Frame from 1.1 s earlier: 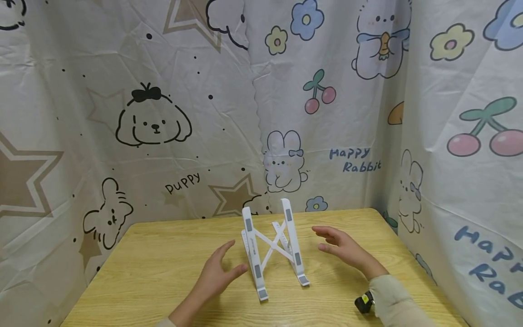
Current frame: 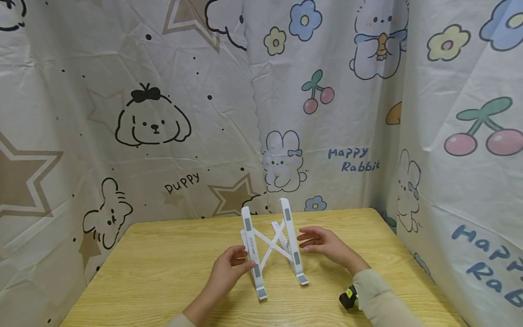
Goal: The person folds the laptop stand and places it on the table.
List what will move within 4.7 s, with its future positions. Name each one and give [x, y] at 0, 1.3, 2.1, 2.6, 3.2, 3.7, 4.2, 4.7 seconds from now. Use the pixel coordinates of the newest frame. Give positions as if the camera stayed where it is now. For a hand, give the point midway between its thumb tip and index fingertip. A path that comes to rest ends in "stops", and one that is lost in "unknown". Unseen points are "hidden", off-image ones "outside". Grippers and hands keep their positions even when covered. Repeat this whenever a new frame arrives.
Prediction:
right hand: [300, 237] [293, 241] [293, 243] [289, 245] [289, 245] [288, 246] [285, 245] [281, 245]

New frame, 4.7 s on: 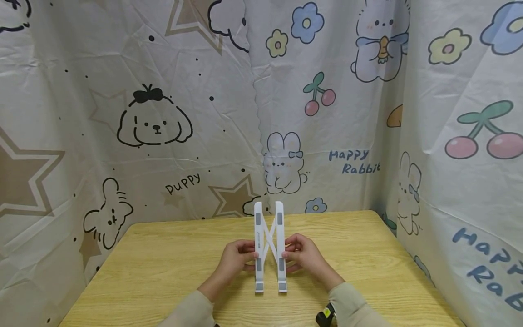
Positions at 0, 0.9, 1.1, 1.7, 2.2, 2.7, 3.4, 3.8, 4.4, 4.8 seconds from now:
white folding laptop stand: [270, 246] [272, 247] [272, 246] [272, 246] [272, 247] [272, 246] [273, 246] [274, 246] [278, 244] [280, 243]
left hand: [258, 245] [265, 245] [267, 244] [268, 245] [267, 253] [267, 268] [267, 268] [267, 269] [266, 263] [264, 260]
right hand: [282, 247] [279, 246] [278, 246] [278, 246] [282, 228] [279, 206] [274, 206] [276, 206] [285, 207] [291, 206]

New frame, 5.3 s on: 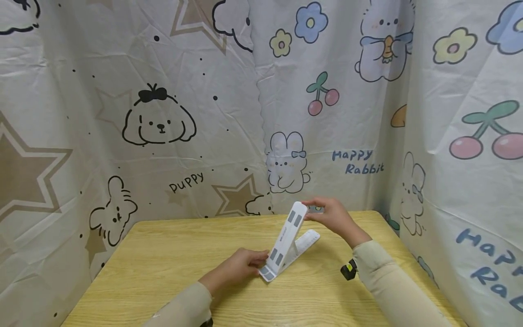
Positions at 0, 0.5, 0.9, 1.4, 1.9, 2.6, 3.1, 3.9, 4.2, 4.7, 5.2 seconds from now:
left hand: [265, 259] [270, 266] [270, 266] [266, 261] [263, 256] [260, 248] [260, 245] [280, 239] stops
right hand: [301, 210] [298, 206] [299, 209] [304, 214] [307, 216] [305, 218] [306, 218] [319, 237] [324, 248] [327, 253] [324, 259]

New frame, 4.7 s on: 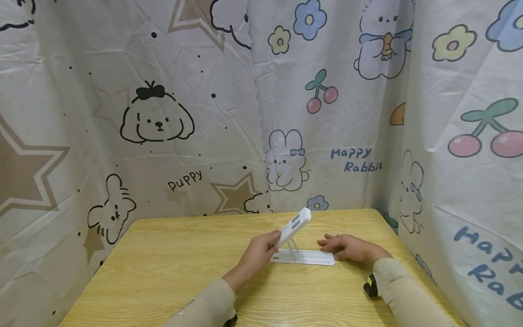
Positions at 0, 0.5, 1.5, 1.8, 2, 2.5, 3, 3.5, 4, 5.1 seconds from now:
white folding laptop stand: [288, 242] [287, 242] [282, 251] [281, 251] [281, 251] [281, 251] [281, 252] [279, 254] [276, 258] [273, 261]
left hand: [279, 237] [277, 235] [268, 237] [267, 238] [267, 239] [266, 240] [266, 240] [264, 239] [261, 239] [258, 240]
right hand: [325, 251] [323, 257] [311, 273] [310, 272] [309, 263] [304, 264] [302, 264] [300, 270] [295, 275] [286, 278]

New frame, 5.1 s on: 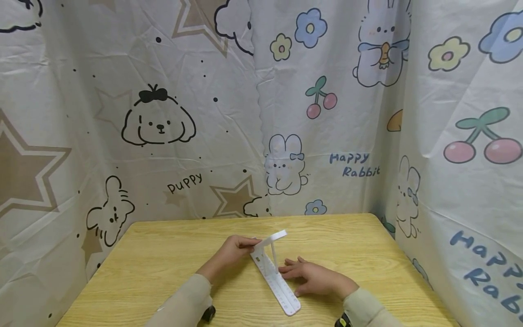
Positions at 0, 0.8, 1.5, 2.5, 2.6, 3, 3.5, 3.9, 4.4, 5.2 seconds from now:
white folding laptop stand: [272, 264] [267, 267] [261, 270] [260, 271] [260, 271] [261, 271] [261, 271] [261, 269] [260, 267] [255, 266]
left hand: [258, 243] [255, 243] [252, 242] [249, 242] [249, 244] [252, 255] [253, 258] [252, 257] [252, 254] [251, 246]
right hand: [286, 281] [276, 283] [268, 284] [268, 267] [268, 265] [266, 260] [265, 261] [265, 259] [263, 255] [260, 250]

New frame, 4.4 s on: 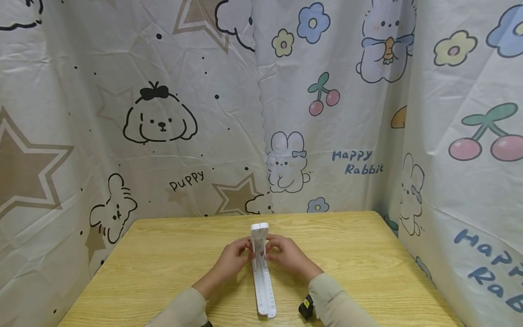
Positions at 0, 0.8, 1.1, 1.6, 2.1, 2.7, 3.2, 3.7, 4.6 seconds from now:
white folding laptop stand: [261, 264] [257, 263] [257, 263] [257, 265] [257, 265] [257, 268] [258, 272] stops
left hand: [253, 252] [253, 244] [252, 244] [250, 242] [254, 237] [253, 243] [254, 247] [256, 253] [254, 260]
right hand: [265, 253] [262, 248] [261, 247] [263, 244] [260, 237] [261, 242] [261, 247] [261, 253] [262, 257]

